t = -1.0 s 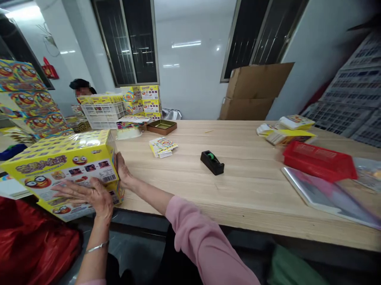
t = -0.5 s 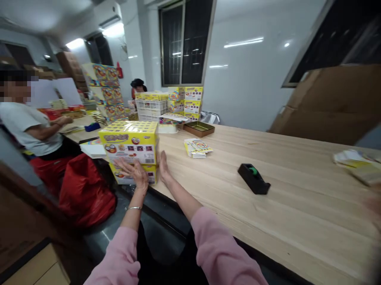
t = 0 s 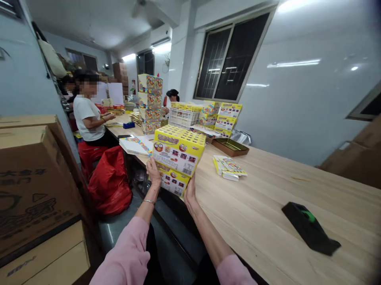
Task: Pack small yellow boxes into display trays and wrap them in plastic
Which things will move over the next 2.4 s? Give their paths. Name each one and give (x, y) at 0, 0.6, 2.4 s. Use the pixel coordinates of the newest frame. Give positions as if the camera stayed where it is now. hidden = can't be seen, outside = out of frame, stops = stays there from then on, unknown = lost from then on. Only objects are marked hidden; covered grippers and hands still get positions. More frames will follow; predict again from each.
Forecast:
stack of two yellow display boxes: (177, 160) (179, 159) (175, 144)

